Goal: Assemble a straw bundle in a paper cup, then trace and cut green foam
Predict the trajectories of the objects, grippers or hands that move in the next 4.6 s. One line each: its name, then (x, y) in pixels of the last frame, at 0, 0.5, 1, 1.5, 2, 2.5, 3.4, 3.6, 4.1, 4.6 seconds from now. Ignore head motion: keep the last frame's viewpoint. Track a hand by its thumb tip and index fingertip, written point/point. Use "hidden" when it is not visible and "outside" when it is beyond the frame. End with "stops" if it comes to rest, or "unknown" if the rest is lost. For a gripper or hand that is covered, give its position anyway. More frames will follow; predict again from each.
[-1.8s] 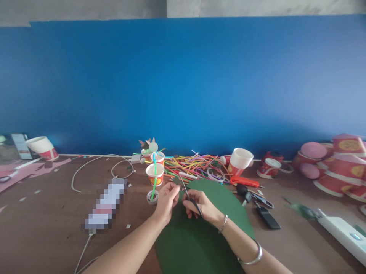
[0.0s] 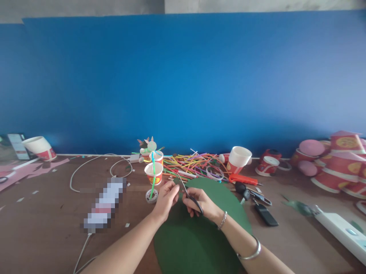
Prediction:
black-handled scissors: (189, 196) (189, 197) (189, 197) (189, 197) (189, 197) (190, 198) (195, 187) (195, 190) (197, 188) (197, 187)
small green foam piece: (180, 187) (180, 187) (180, 187) (180, 187) (181, 187) (181, 188) (183, 186) (186, 189) stops
left hand: (180, 185)/(176, 193) (179, 185)/(175, 194) (179, 185)/(176, 195) (179, 186)/(176, 196) (179, 186)/(177, 196) (180, 187)/(176, 195) (180, 187)/(178, 188) (185, 191)/(183, 191) stops
right hand: (182, 202)/(184, 202) (181, 202)/(186, 203) (181, 202)/(185, 203) (182, 203)/(185, 203) (182, 203)/(186, 204) (182, 203)/(186, 204) (188, 189)/(188, 189) (187, 191)/(189, 189) (188, 189)/(191, 190) (189, 187)/(192, 189)

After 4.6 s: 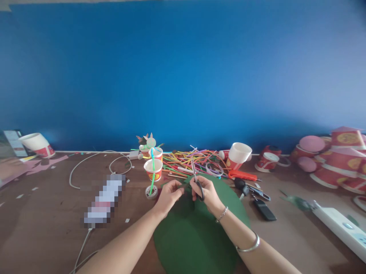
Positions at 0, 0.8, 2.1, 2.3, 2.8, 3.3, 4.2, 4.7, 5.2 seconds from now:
black-handled scissors: (197, 183) (195, 184) (188, 192) stops
small green foam piece: (187, 186) (186, 185) (181, 184) stops
left hand: (185, 189)/(182, 191) (185, 185)/(180, 190) (179, 181)/(178, 184) stops
right hand: (189, 183)/(191, 185) (187, 186)/(190, 188) (180, 197)/(183, 199) stops

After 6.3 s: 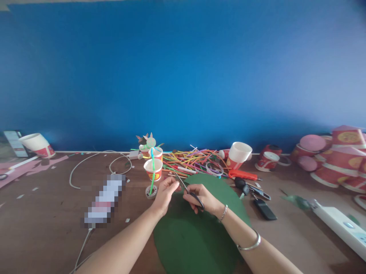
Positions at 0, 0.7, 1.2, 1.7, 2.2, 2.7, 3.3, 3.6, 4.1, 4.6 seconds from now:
black-handled scissors: (190, 193) (190, 193) (190, 193) (190, 192) (190, 192) (190, 193) (197, 181) (197, 182) (174, 198) (184, 189)
small green foam piece: (181, 183) (181, 184) (180, 183) (181, 182) (181, 182) (181, 182) (187, 184) (187, 185) (172, 186) (177, 185)
left hand: (180, 183)/(178, 189) (179, 183)/(178, 189) (178, 182)/(178, 187) (180, 181)/(178, 182) (178, 181)/(175, 187) (179, 182)/(175, 186) (183, 184)/(182, 189) (181, 191)/(186, 186) (165, 177)/(169, 174) (171, 190)/(175, 177)
right hand: (183, 197)/(187, 200) (182, 197)/(187, 200) (183, 196)/(187, 200) (183, 196)/(186, 199) (183, 197)/(186, 199) (183, 197)/(187, 200) (189, 183)/(191, 184) (190, 182)/(190, 184) (177, 211)/(175, 199) (183, 197)/(182, 187)

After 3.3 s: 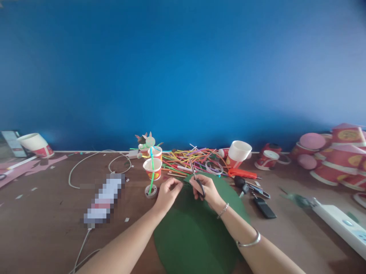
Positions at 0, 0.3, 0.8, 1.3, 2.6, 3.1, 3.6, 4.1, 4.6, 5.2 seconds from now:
black-handled scissors: (196, 180) (196, 180) (173, 197) (183, 188) (189, 184) (199, 180) (192, 184) (188, 189) stops
small green foam piece: (186, 183) (186, 184) (171, 185) (176, 184) (181, 181) (185, 178) (174, 171) (173, 171) (177, 174) (178, 174)
left hand: (182, 183)/(182, 188) (180, 190)/(186, 185) (165, 176)/(168, 173) (170, 189)/(174, 176) (173, 190)/(178, 172) (182, 182)/(179, 177) (172, 175)/(171, 178) (171, 175)/(170, 181) (175, 177)/(172, 183) (174, 177)/(171, 182)
right hand: (189, 182)/(190, 183) (189, 181)/(190, 183) (176, 210)/(174, 198) (182, 196)/(182, 186) (186, 188)/(186, 181) (191, 177)/(195, 176) (185, 183)/(185, 185) (180, 193)/(182, 195) stops

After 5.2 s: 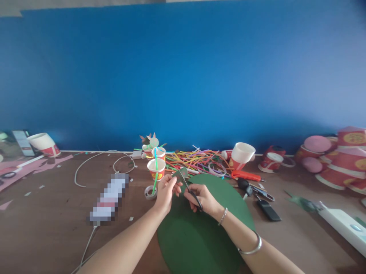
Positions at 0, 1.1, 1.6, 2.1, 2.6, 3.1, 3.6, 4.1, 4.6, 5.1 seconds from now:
black-handled scissors: (190, 190) (195, 184) (190, 191) stops
small green foam piece: (181, 175) (186, 183) (180, 178) stops
left hand: (178, 177)/(175, 183) (186, 184)/(182, 185) (181, 179)/(178, 186) (182, 179)/(178, 187) (182, 179)/(179, 187) (183, 180)/(180, 186) (181, 178)/(180, 185) stops
right hand: (183, 196)/(185, 197) (188, 186)/(189, 187) (182, 196)/(185, 196) stops

